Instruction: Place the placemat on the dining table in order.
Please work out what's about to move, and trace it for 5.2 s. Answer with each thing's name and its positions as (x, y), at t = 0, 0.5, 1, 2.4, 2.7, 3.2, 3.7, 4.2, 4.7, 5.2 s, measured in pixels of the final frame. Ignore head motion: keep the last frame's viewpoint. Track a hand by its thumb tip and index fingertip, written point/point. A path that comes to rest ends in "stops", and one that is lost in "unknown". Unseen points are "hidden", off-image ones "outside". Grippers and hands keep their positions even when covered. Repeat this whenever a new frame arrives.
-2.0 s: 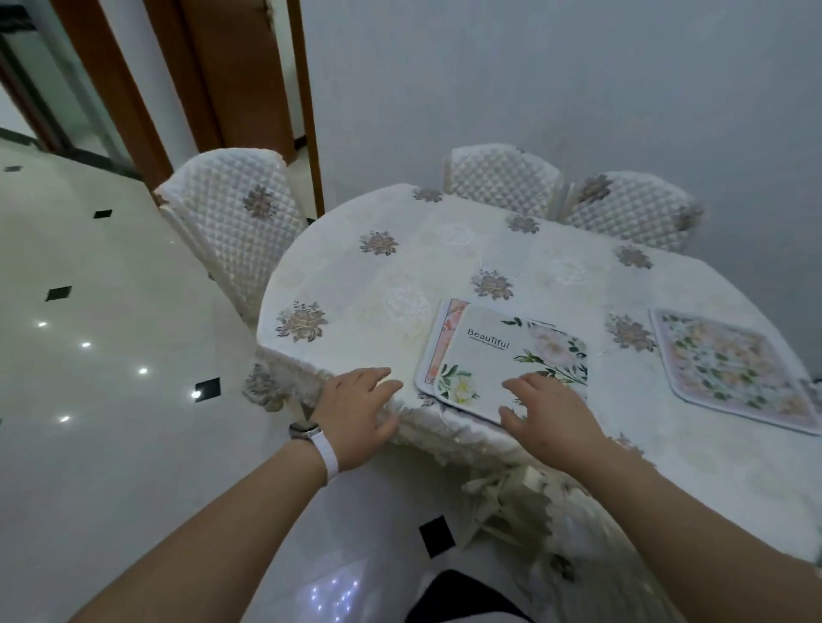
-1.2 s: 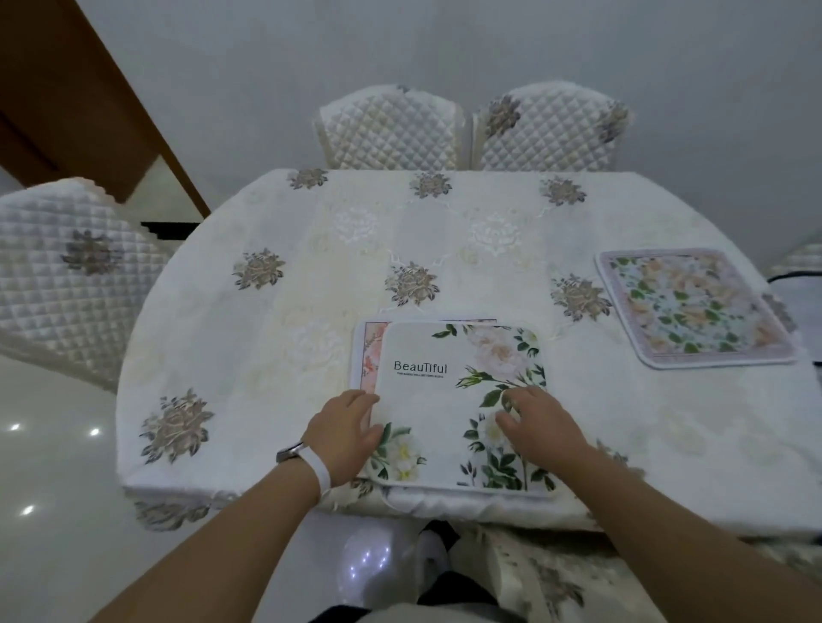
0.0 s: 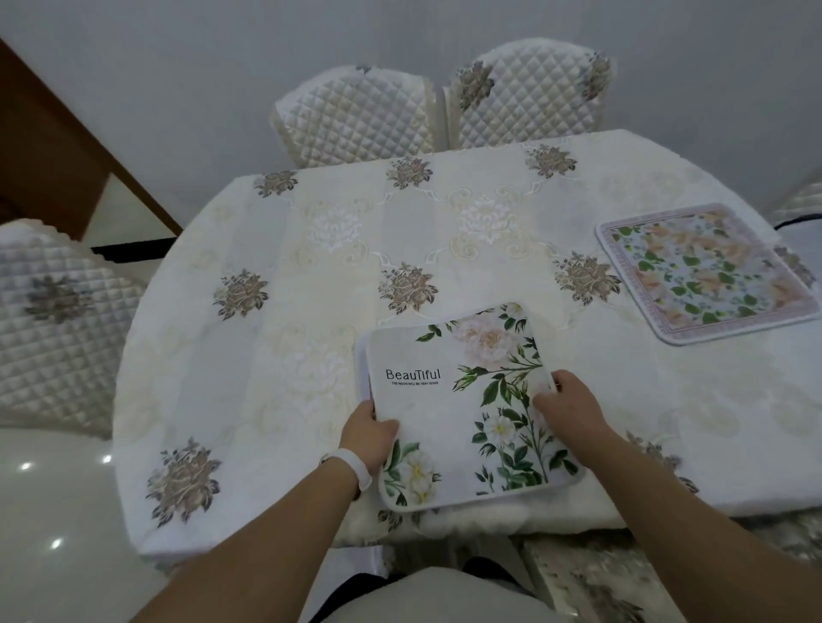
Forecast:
white floral placemat printed "Beautiful": (469, 407) (335, 446) (98, 598) outside outside outside outside outside outside outside
left hand: (394, 423)/(394, 410) (268, 502)/(266, 488) outside outside outside outside outside outside outside outside
right hand: (542, 400)/(538, 391) (402, 402)/(395, 385) (214, 489)/(207, 478) outside outside outside outside outside outside outside

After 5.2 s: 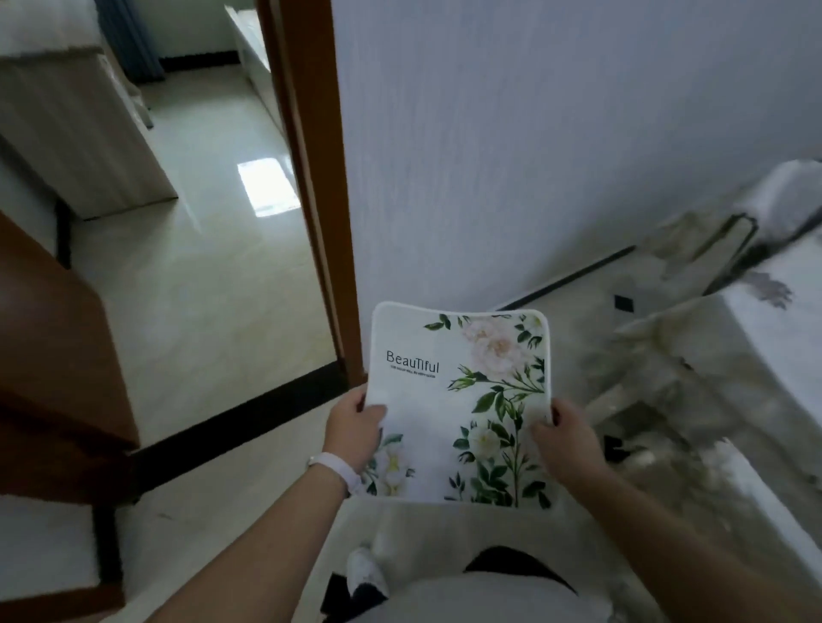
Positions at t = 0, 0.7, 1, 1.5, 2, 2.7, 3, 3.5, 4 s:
white floral placemat printed "Beautiful": (457, 407) (508, 328) (579, 282) (675, 244) (750, 217) outside outside outside outside
left hand: (383, 411)/(391, 397) (450, 309)/(458, 301) (529, 261)/(535, 256) (620, 215)/(630, 209) (703, 177)/(717, 169) outside outside outside outside
right hand: (533, 426)/(529, 421) (583, 334)/(582, 332) (654, 290)/(652, 288) (747, 258)/(748, 256) (812, 237)/(814, 236) outside outside outside outside

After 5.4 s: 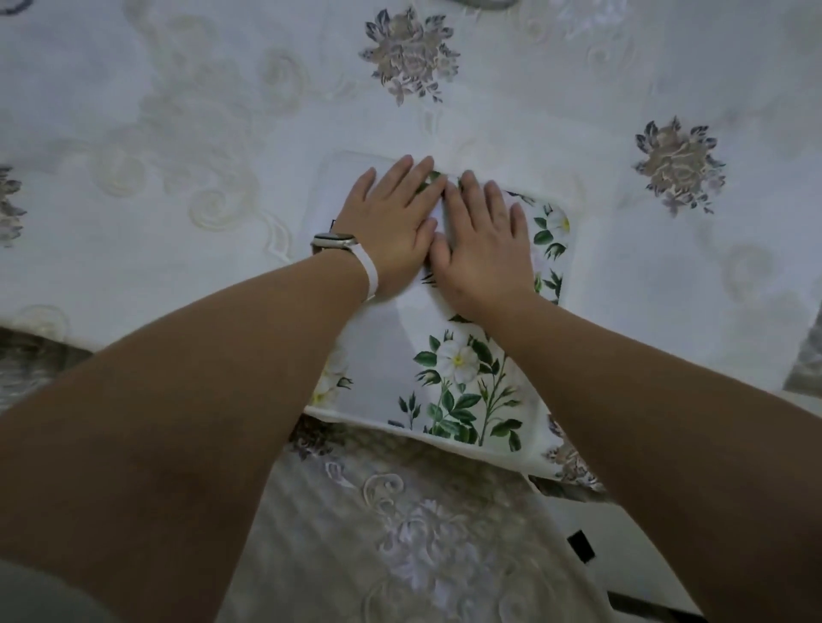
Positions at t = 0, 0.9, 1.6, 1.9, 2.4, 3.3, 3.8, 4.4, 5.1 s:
left hand: (430, 215)/(437, 171) (393, 329)/(392, 273) (393, 382)/(392, 317) (318, 352)/(306, 293) (376, 406)/(376, 348) outside outside outside outside
right hand: (442, 231)/(456, 180) (451, 341)/(469, 291) (442, 407)/(464, 340) (510, 412)/(540, 352) (609, 436)/(618, 405) outside outside outside outside

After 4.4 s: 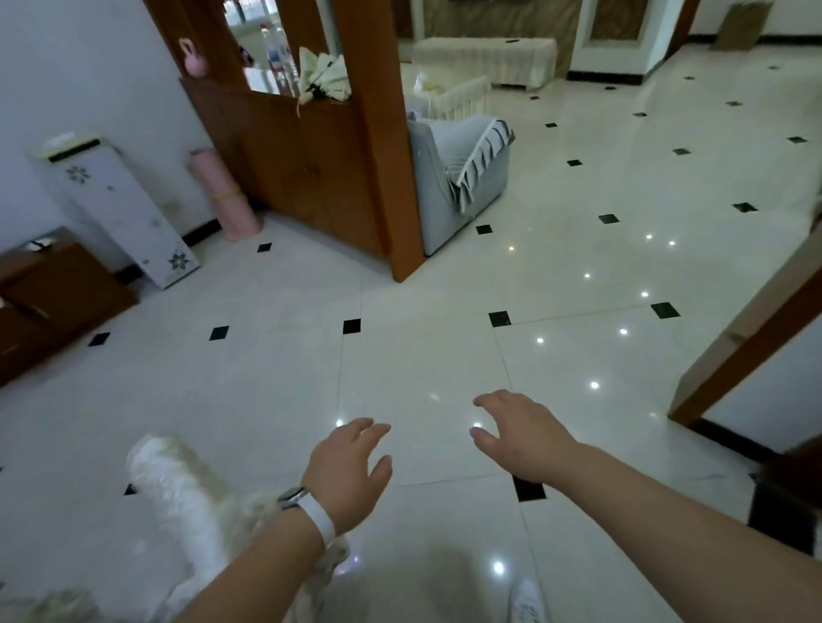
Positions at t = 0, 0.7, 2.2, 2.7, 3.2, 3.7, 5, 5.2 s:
left hand: (389, 455)/(384, 428) (420, 323)/(417, 314) (205, 238)/(196, 241) (113, 298)/(100, 302) (8, 346)/outside outside outside outside
right hand: (473, 425)/(475, 395) (459, 304)/(460, 292) (236, 212)/(234, 215) (129, 251)/(126, 255) (13, 296)/(9, 302) outside outside outside

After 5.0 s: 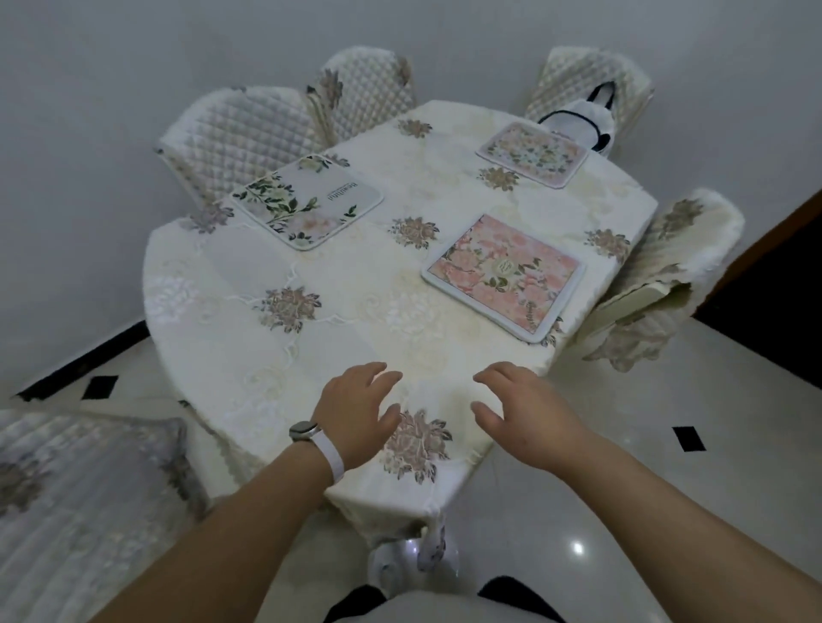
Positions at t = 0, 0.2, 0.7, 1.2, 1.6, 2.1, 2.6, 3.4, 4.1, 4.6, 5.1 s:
pink floral placemat: (503, 274) (503, 274) (503, 274) (503, 274) (503, 274) (503, 274) (503, 274) (514, 267) (509, 302) (538, 510) outside
left hand: (395, 407)/(394, 378) (375, 401)/(370, 376) (464, 370)/(448, 357) (541, 324)/(516, 315) (518, 316)/(494, 308) (482, 317)/(462, 307) (479, 296)/(460, 297) (490, 292)/(480, 300) (499, 336)/(485, 332) outside outside
right hand: (475, 401)/(475, 373) (454, 377)/(453, 351) (521, 330)/(509, 316) (586, 315)/(575, 310) (559, 298)/(547, 287) (520, 287)/(506, 276) (517, 266)/(505, 259) (529, 233)/(524, 223) (520, 259)/(511, 256) (532, 414)/(519, 412) outside

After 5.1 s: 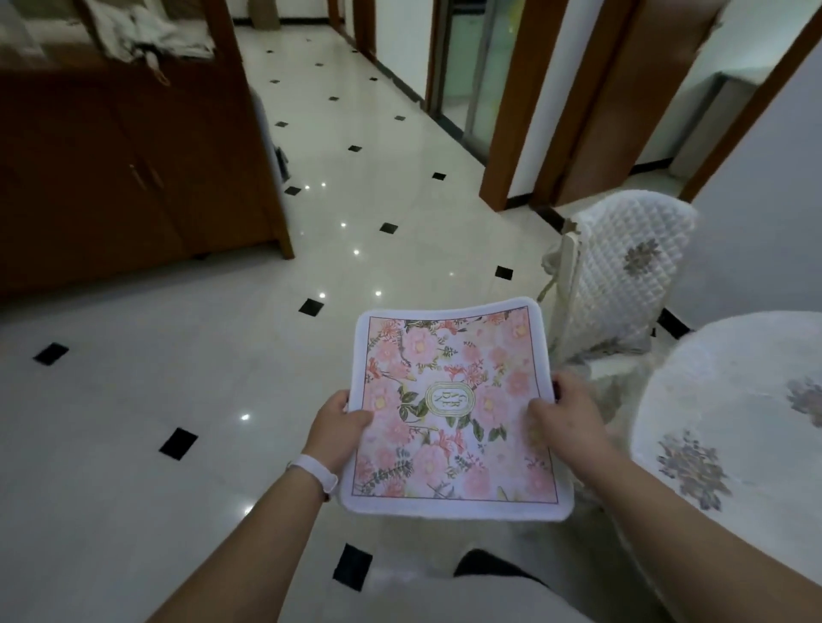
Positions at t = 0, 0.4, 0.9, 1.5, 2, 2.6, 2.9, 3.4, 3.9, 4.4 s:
pink floral placemat: (453, 407) (405, 337) (420, 233) (448, 174) (496, 149) (617, 150) (659, 189) (701, 230) (708, 258) (760, 318)
left hand: (369, 415)/(372, 400) (338, 349)/(342, 340) (365, 231)/(370, 224) (410, 164)/(416, 160) (468, 137)/(475, 133) (593, 131)/(601, 132) (655, 161)/(662, 166) (720, 207)/(725, 213) (735, 241)/(744, 245) (783, 293)/(796, 300)
right hand: (538, 401)/(532, 384) (472, 324)/(470, 317) (473, 232)/(472, 228) (491, 183)/(492, 179) (530, 162)/(533, 160) (646, 172)/(654, 170) (674, 219)/(683, 221) (684, 249)/(697, 251) (684, 261)/(687, 276) (735, 327)/(746, 348)

